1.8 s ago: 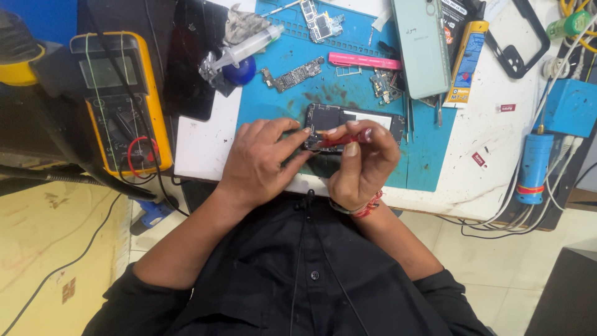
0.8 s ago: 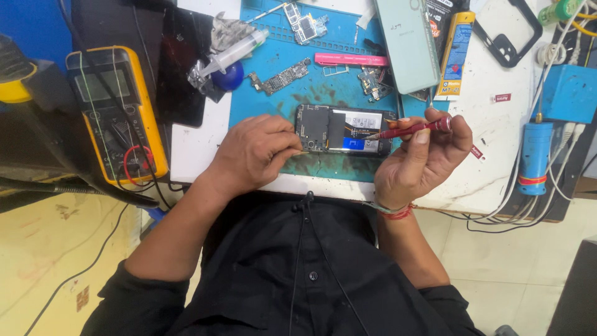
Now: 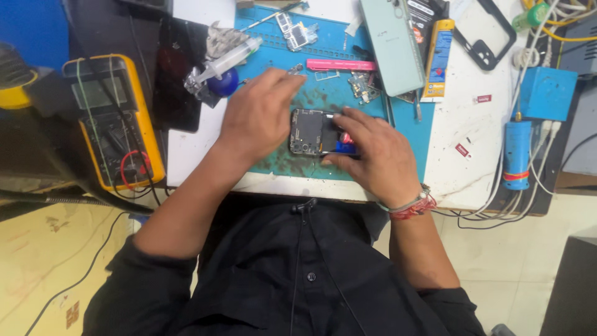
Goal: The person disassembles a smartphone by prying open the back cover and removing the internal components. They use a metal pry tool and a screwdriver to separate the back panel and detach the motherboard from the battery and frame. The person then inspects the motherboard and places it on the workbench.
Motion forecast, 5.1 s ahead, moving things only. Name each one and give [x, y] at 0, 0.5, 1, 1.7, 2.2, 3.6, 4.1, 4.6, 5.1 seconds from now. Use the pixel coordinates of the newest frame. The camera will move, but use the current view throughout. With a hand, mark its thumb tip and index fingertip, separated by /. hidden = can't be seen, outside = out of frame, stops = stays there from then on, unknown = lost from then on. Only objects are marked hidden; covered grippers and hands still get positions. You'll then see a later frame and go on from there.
red precision screwdriver: [346, 138] [364, 152] [382, 187] [363, 213] [427, 140] [360, 193] [354, 178] [364, 174] [378, 171]
opened smartphone frame with battery: [336, 133] [312, 136] [314, 140] [322, 149] [288, 140] [317, 178] [318, 179] [317, 177] [321, 176]
black motherboard cover plate: [308, 132] [311, 133] [317, 138] [326, 145] [366, 99] [371, 95] stops
blue-green phone motherboard: hidden hidden hidden hidden [277, 110] [323, 150] [325, 149] [322, 146] [327, 150]
left hand: [289, 96]/[303, 79] [328, 173]/[313, 93] [337, 170]/[304, 92] [339, 171]/[304, 104] [267, 142]/[274, 76] [281, 140]/[344, 143] [290, 143]/[338, 147] [279, 136]/[342, 136] [328, 194]/[342, 163]
right hand: [324, 164]/[337, 118] [323, 177]/[332, 138] [342, 170]/[347, 153] [351, 168]/[352, 151] [399, 115]/[406, 108] [325, 194]/[333, 191] [327, 173]/[334, 163] [333, 166]/[339, 160] [343, 173]/[348, 172]

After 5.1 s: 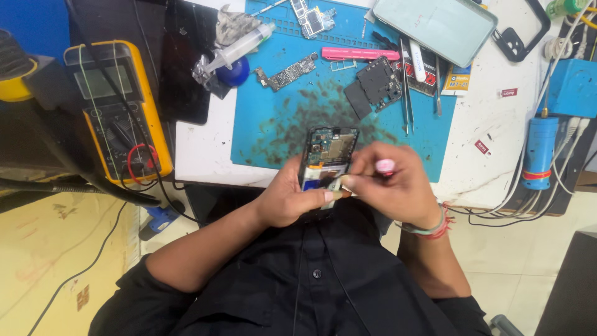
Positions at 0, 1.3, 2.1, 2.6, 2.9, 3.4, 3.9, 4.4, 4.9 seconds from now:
red precision screwdriver: [385, 169] [398, 166] [415, 184] [425, 150] [398, 95] [408, 67] [409, 69] [413, 69] [414, 71]
opened smartphone frame with battery: [326, 173] [309, 136] [359, 49] [358, 44] [337, 35] stops
blue-green phone motherboard: [331, 147] [366, 154] [381, 150] [383, 132] [359, 99] [349, 65] stops
left hand: [333, 193]/[348, 161] [314, 153]/[328, 104] [369, 25]/[367, 11] [350, 54]/outside [343, 133]/[366, 56] [337, 92]/[329, 34] stops
right hand: [349, 172]/[354, 170] [384, 145]/[365, 148] [422, 154]/[380, 140] [399, 136]/[380, 113] [367, 103]/[356, 59] [373, 64]/[375, 44] [378, 61]/[381, 48] [385, 61]/[385, 48] [390, 71]/[389, 49]

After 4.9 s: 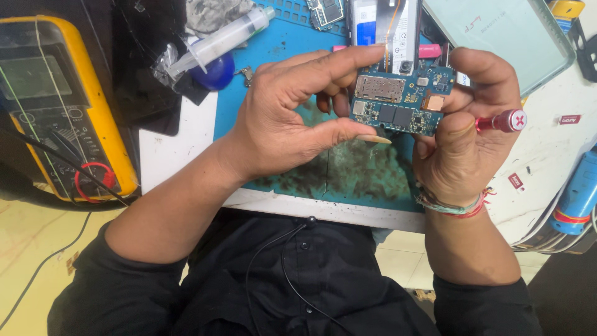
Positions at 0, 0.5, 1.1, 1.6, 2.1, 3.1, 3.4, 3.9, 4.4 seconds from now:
red precision screwdriver: [494, 122] [491, 123] [491, 123] [474, 115] [463, 113] [431, 128] [430, 126] [443, 123] [467, 136]
blue-green phone motherboard: [402, 97] [400, 100] [397, 96] [389, 93] [383, 99] [373, 113] [373, 116] [391, 96] [413, 92]
left hand: [369, 141]/[375, 57] [366, 140]/[377, 55] [371, 142]/[371, 58] [372, 142]/[369, 55] [374, 149]/[373, 68] [379, 155]/[380, 73] [377, 158]/[382, 84] [376, 148]/[402, 110] [369, 132]/[396, 98]
right hand: [460, 123]/[462, 68] [456, 128]/[459, 69] [450, 104]/[456, 68] [426, 93]/[443, 62] [413, 91]/[428, 62] [391, 101]/[405, 70] [389, 100]/[401, 74] [401, 98]/[421, 56] [426, 98]/[459, 65]

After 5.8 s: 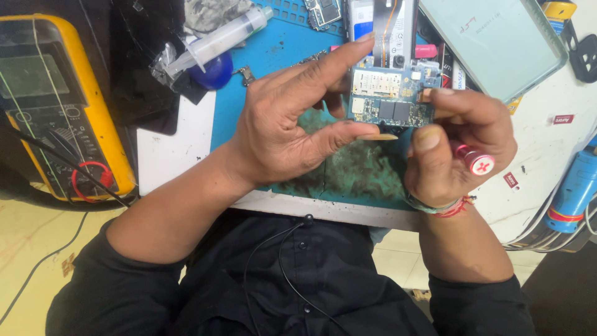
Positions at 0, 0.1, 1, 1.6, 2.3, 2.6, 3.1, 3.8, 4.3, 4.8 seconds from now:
red precision screwdriver: [471, 158] [463, 163] [453, 172] [455, 173] [450, 171] [450, 171] [450, 172] [453, 173] [451, 180] [440, 179]
blue-green phone motherboard: [394, 94] [392, 97] [388, 108] [389, 111] [384, 110] [384, 110] [383, 111] [386, 112] [390, 110] [392, 108]
left hand: [371, 140]/[360, 46] [373, 141]/[361, 50] [367, 134]/[372, 105] [367, 136]/[372, 111] [365, 138]/[371, 115] [364, 138]/[369, 115] [367, 139]/[370, 116] [368, 140]/[372, 114] [368, 135]/[374, 111] [360, 127]/[366, 105]
right hand: [433, 128]/[446, 109] [422, 132]/[435, 115] [421, 134]/[435, 115] [420, 137]/[436, 117] [420, 131]/[430, 116] [420, 130]/[429, 115] [417, 130]/[431, 115] [418, 136]/[434, 116] [414, 135]/[432, 119] [400, 132]/[418, 125]

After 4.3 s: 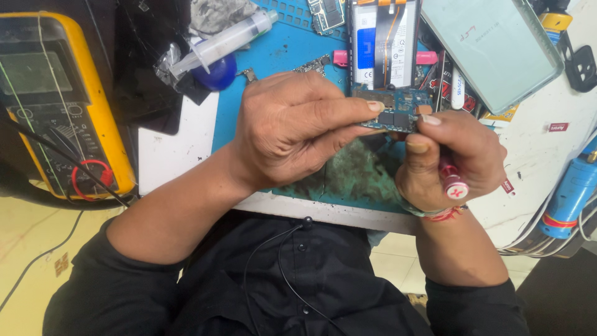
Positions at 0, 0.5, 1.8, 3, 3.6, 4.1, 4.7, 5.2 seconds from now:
red precision screwdriver: [451, 179] [440, 179] [407, 154] [406, 160] [401, 162] [409, 164] stops
blue-green phone motherboard: [392, 109] [393, 108] [363, 127] [362, 136] [357, 140] [365, 136] [369, 140] [369, 140]
left hand: [370, 134]/[376, 110] [361, 126]/[368, 105] [355, 144]/[366, 120] [365, 145]/[369, 125] [355, 142]/[367, 128] [343, 138]/[361, 120] [354, 153]/[350, 135] [361, 155]/[352, 135]
right hand: [414, 135]/[432, 119] [401, 132]/[419, 125] [390, 109]/[382, 94] [363, 121]/[377, 105] [373, 121]/[377, 107] [383, 114]/[381, 105] [364, 127]/[378, 111] [363, 132]/[376, 111]

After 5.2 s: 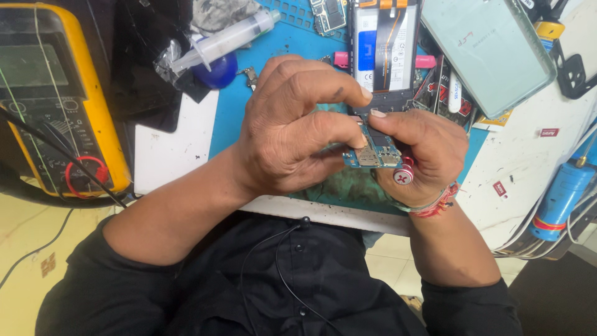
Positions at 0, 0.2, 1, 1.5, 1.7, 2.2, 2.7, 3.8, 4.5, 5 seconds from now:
red precision screwdriver: [405, 170] [406, 170] [424, 177] [423, 179] [427, 176] [439, 170] [437, 176] [426, 192] [424, 155] [483, 109]
blue-green phone motherboard: [370, 144] [370, 145] [376, 128] [376, 127] [384, 114] [391, 117] [388, 119] [394, 109] [396, 98] [408, 100]
left hand: [363, 158]/[356, 139] [361, 154]/[356, 139] [362, 141]/[361, 124] [364, 135]/[362, 118] [359, 121]/[379, 113] [354, 117]/[371, 111] [350, 113]/[371, 111] [345, 96]/[365, 70] [360, 116]/[356, 93] [351, 141]/[364, 109]
right hand: [364, 135]/[378, 115] [367, 132]/[381, 114] [395, 122]/[411, 114] [400, 121]/[413, 115] [402, 113]/[418, 108] [405, 121]/[429, 105] [406, 128]/[429, 114] [385, 144]/[427, 135] [398, 115]/[452, 93] [435, 101]/[424, 100]

